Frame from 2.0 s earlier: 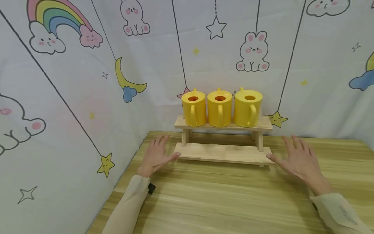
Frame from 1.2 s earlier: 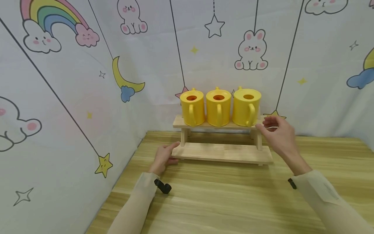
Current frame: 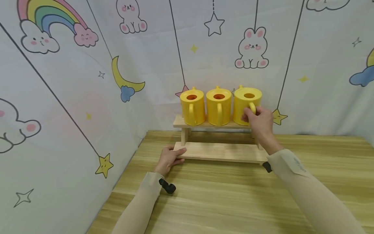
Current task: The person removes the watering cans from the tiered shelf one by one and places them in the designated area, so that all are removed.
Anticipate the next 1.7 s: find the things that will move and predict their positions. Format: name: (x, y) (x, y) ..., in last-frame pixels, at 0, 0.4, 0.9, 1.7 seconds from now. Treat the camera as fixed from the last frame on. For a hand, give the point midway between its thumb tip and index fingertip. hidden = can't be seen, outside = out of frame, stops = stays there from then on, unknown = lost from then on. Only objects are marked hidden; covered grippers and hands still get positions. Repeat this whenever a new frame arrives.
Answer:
yellow watering can: (247, 106) (247, 106) (247, 106) (256, 104)
right hand: (239, 110) (241, 111) (246, 113) (257, 112)

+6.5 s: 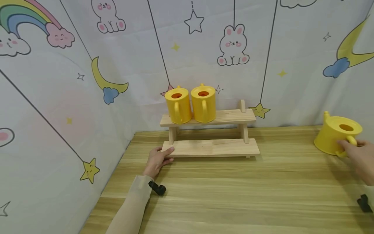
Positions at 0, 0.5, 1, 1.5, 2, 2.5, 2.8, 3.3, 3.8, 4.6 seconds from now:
right hand: (342, 142) (347, 132) (306, 121) (251, 118) (214, 117) (200, 112) (196, 113) (194, 111) (194, 110) (201, 110)

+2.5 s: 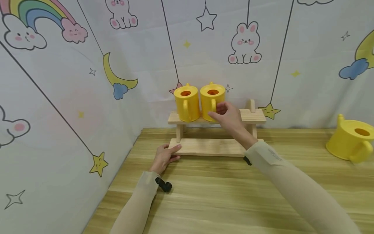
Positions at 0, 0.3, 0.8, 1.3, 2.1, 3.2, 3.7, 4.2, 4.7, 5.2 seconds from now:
yellow watering can: (213, 102) (213, 102) (213, 102) (213, 102) (213, 103) (224, 102) (238, 101) (258, 101) (275, 102) (297, 106)
right hand: (209, 111) (204, 111) (202, 109) (203, 108) (210, 109) (224, 109) (238, 109) (258, 110) (274, 111) (295, 117)

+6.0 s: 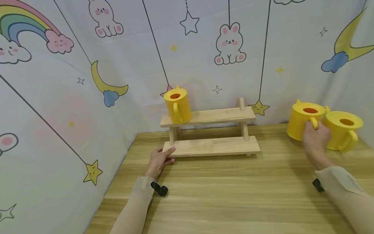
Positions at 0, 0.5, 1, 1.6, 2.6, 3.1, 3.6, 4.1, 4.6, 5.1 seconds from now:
yellow watering can: (305, 121) (306, 126) (305, 127) (306, 130) stops
right hand: (304, 128) (305, 131) (306, 133) (301, 137) (305, 137) (302, 128) (263, 122) (217, 124) (184, 121) (170, 115)

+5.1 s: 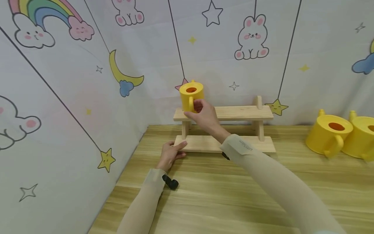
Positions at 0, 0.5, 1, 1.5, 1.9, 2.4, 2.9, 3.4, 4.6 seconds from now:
yellow watering can: (192, 99) (192, 98) (192, 99) (193, 100) (196, 99) (203, 99) (215, 99) (230, 99) (277, 100)
right hand: (185, 109) (180, 109) (186, 106) (192, 106) (195, 106) (204, 106) (215, 106) (230, 106) (278, 109)

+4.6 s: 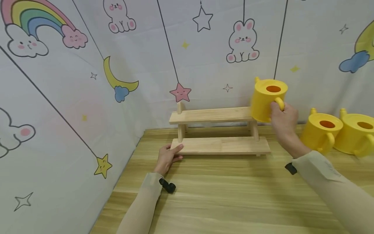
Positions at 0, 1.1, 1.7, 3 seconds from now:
yellow watering can: (269, 100) (291, 114) (291, 124) hidden
right hand: (269, 109) (291, 123) (290, 130) unknown

